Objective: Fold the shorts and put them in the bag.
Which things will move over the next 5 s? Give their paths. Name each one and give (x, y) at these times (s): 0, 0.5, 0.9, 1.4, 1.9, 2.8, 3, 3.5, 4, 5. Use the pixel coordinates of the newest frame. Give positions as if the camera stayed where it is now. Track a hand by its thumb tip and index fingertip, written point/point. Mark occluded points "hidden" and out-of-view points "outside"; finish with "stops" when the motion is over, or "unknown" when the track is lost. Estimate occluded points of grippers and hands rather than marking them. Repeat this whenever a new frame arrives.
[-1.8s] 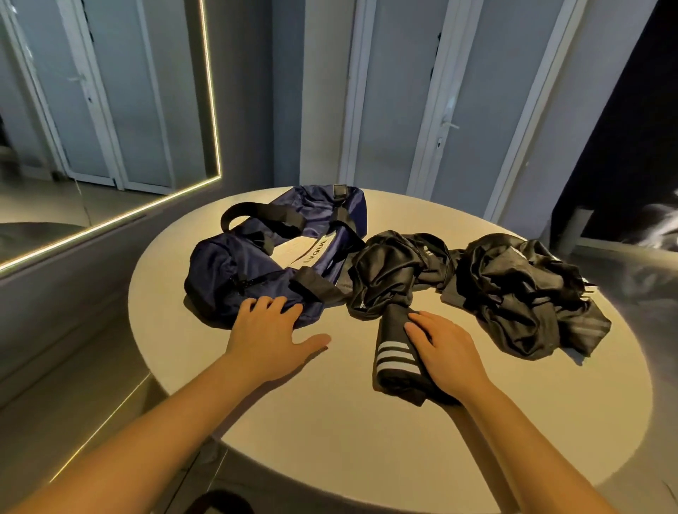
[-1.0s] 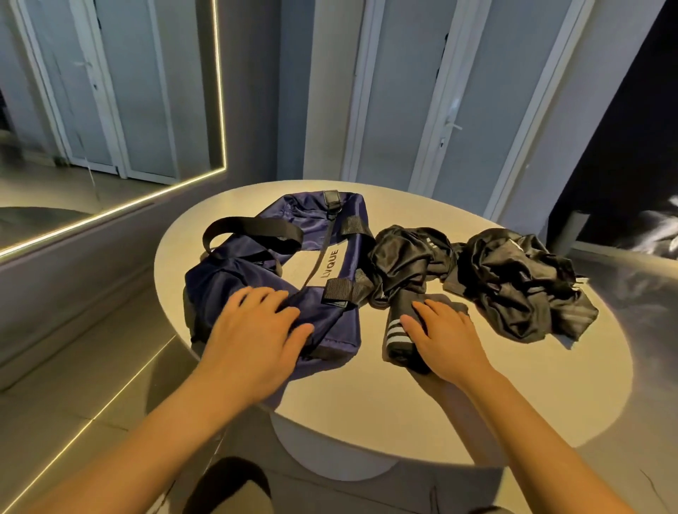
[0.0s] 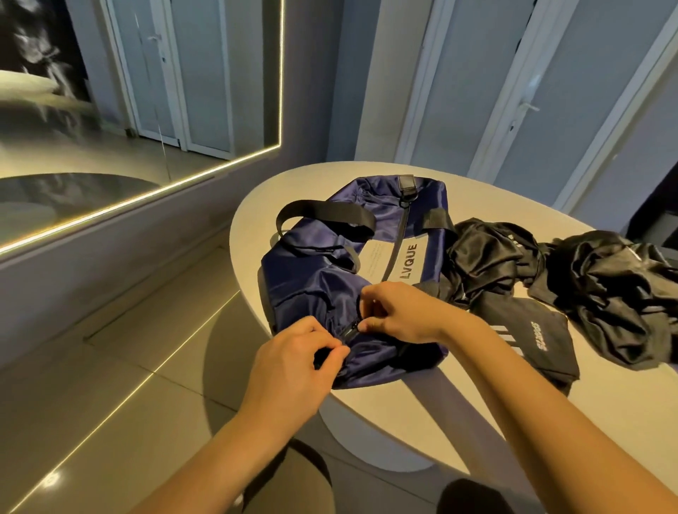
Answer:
navy blue duffel bag: (352, 273) (363, 281) (362, 279) (364, 276) (363, 278) (353, 253) (357, 253) (357, 268) (349, 271) (354, 280)
left hand: (349, 344)/(345, 346) (362, 279)/(344, 269) (347, 286)/(335, 300) (374, 219)/(356, 232) (379, 226)/(360, 244) (299, 168)/(301, 192) (299, 169)/(303, 189) (310, 224)/(312, 234) (340, 208)/(330, 206) (335, 240)/(329, 214)
right hand: (356, 325)/(368, 319) (356, 262)/(367, 272) (384, 225)/(395, 239) (379, 195)/(387, 206) (416, 156)/(420, 161) (393, 164)/(384, 166) (435, 215)/(447, 225) (422, 229)/(428, 231) (350, 258)/(348, 248) (368, 273)/(387, 306)

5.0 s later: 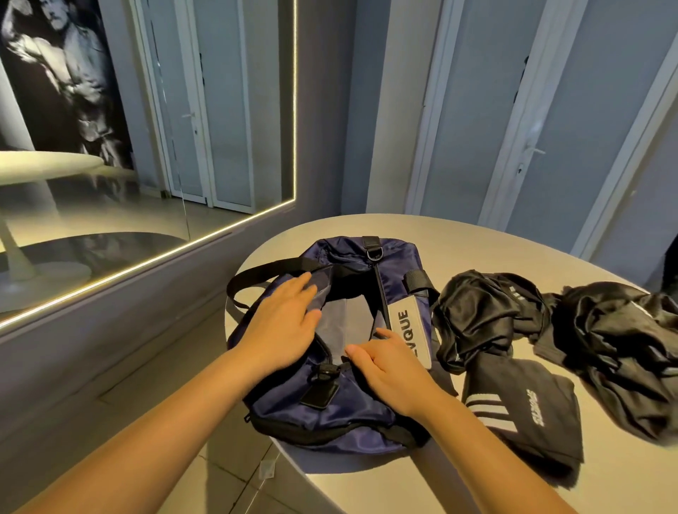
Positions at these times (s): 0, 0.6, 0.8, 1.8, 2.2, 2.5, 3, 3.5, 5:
navy blue duffel bag: (337, 344) (341, 348) (340, 354) (333, 360) (333, 372) (338, 367) (327, 358) (322, 359) (323, 363)
folded black shorts with white stripes: (523, 413) (523, 413) (519, 415) (547, 384) (399, 321) (358, 325) (342, 317) (332, 325) hidden
left hand: (318, 304)/(314, 277) (376, 352)/(350, 318) (373, 371)/(356, 352) (359, 386)/(347, 380) (329, 331)/(324, 330) (312, 297)/(300, 314) (308, 268)/(304, 287) (304, 250)/(303, 264) (293, 236)/(287, 263)
right hand: (350, 338)/(371, 373) (508, 343)/(525, 344) (502, 382)/(554, 390) (545, 367)/(541, 355) (392, 303)/(410, 305) (354, 308)/(378, 305) (328, 307)/(337, 310) (286, 323)/(323, 320) (313, 336)/(317, 336)

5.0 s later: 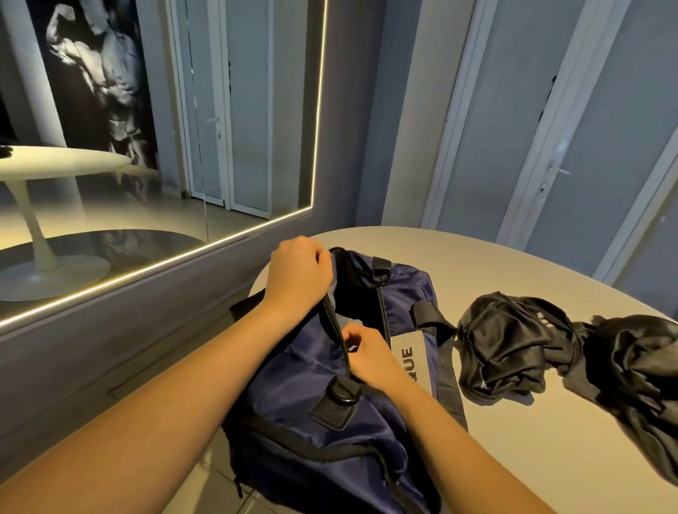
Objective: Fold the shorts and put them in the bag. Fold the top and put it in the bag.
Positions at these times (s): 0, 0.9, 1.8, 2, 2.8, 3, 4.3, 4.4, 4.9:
navy blue duffel bag: (344, 382) (341, 391) (341, 346) (343, 340) (364, 315) (368, 304) (408, 322) stops
black sports top: (514, 346) (514, 346) (514, 346) (514, 346) (520, 347) (523, 364) (600, 508) outside (621, 508)
left hand: (321, 249)/(314, 276) (339, 357)/(332, 322) (358, 306)/(335, 292) (369, 329)/(340, 309) (386, 309)/(362, 289) (386, 293)/(365, 284) (574, 497)/(564, 462) (563, 466)/(542, 424) (507, 459)/(524, 472)
right hand: (334, 352)/(339, 352) (391, 356)/(383, 369) (384, 337)/(383, 362) (392, 332)/(393, 360) (489, 378)/(496, 362) (505, 400)/(505, 389) outside outside outside

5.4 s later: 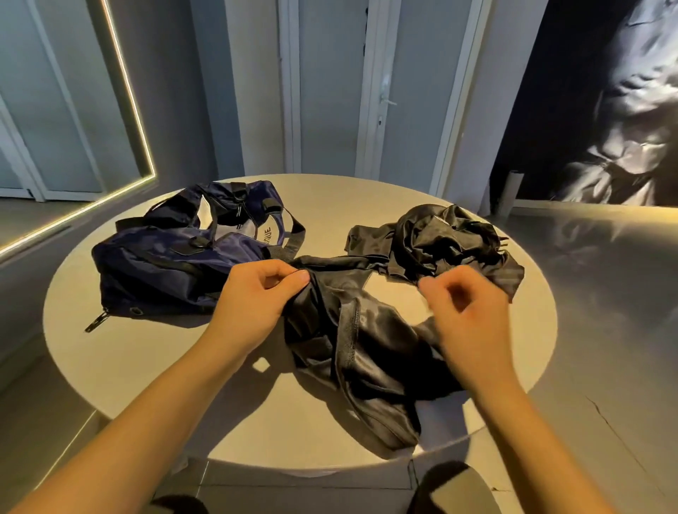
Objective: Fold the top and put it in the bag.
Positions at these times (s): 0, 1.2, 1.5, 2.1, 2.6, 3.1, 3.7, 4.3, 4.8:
black sports top: (366, 348) (318, 236) (318, 309) (337, 300) (316, 321) (313, 329) (328, 292) (328, 344) (315, 347)
left hand: (303, 272)/(310, 284) (248, 91)/(255, 116) (280, 215)/(279, 212) (310, 233)/(315, 243) (219, 262)/(226, 274) (209, 257)/(216, 242) (190, 163)/(206, 136) (350, 302)/(342, 283) (355, 370)/(355, 366)
right hand: (426, 281)/(429, 295) (417, 138)/(413, 147) (405, 215)/(399, 222) (435, 228)/(423, 227) (445, 273)/(441, 276) (448, 302)/(441, 297) (467, 187)/(456, 202) (446, 290)/(444, 285) (411, 309)/(414, 306)

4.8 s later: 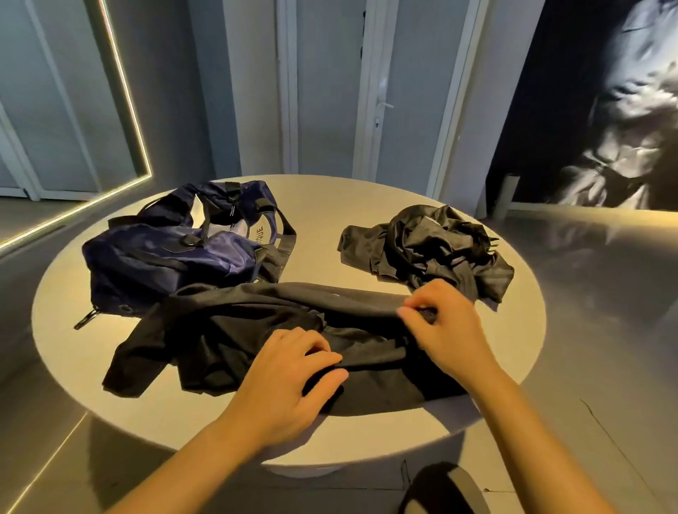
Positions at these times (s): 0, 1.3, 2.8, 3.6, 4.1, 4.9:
black sports top: (302, 344) (309, 351) (302, 360) (292, 358) (291, 357) (302, 359)
left hand: (341, 367)/(342, 363) (337, 331)/(336, 329) (293, 295)/(298, 303) (338, 328)/(337, 314) (300, 290)/(318, 299) (341, 309)/(333, 303)
right hand: (399, 307)/(402, 305) (406, 289)/(398, 297) (385, 296)/(392, 309) (364, 254)/(350, 283) (353, 298)/(372, 304) (401, 324)/(404, 340)

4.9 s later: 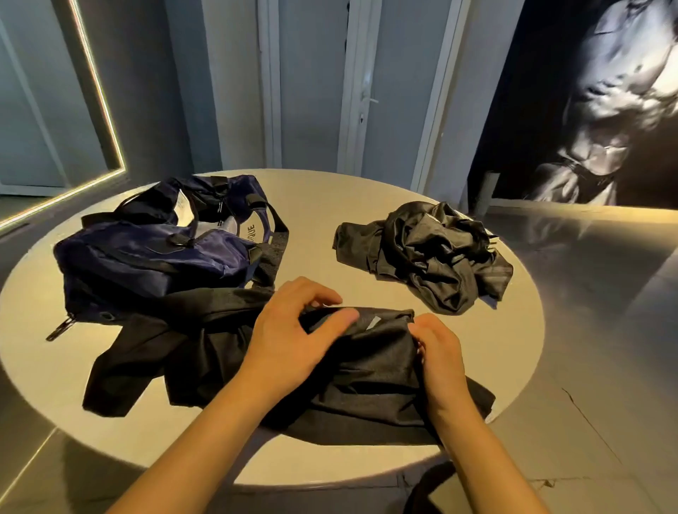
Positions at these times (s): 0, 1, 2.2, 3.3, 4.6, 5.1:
black sports top: (307, 366) (319, 365) (330, 366) (338, 356) (337, 362) (333, 356)
left hand: (350, 311)/(340, 305) (362, 276)/(359, 290) (347, 282)/(350, 281) (319, 283)/(320, 285) (356, 326)/(336, 314) (322, 268)/(327, 260)
right hand: (408, 324)/(413, 341) (422, 325)/(426, 338) (420, 328)/(433, 349) (442, 252)/(444, 265) (449, 249)/(437, 242) (431, 251)/(417, 256)

